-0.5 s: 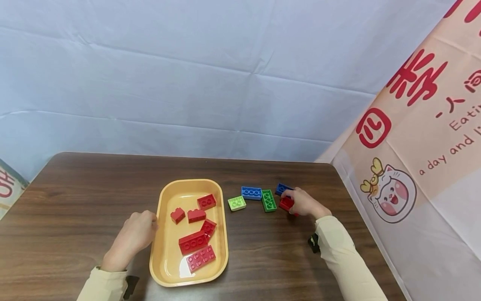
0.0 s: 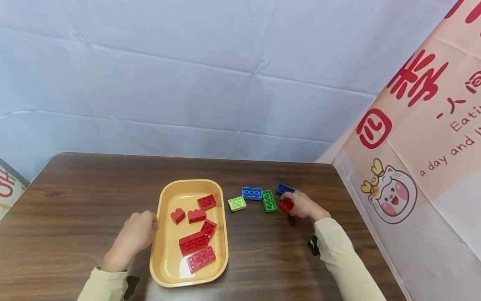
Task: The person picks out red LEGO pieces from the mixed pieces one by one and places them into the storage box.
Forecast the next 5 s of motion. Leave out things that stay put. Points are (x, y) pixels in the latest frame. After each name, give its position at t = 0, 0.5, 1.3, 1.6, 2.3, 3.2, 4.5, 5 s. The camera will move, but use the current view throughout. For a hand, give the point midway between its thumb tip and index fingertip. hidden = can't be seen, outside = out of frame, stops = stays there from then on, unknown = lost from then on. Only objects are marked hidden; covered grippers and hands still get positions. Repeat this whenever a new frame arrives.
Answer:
red LEGO brick: (288, 207) (289, 209) (290, 203) (291, 199) (289, 195) (269, 195) (224, 208) (214, 211)
right hand: (292, 207) (292, 208) (295, 203) (296, 200) (293, 197) (272, 198) (226, 211) (217, 215)

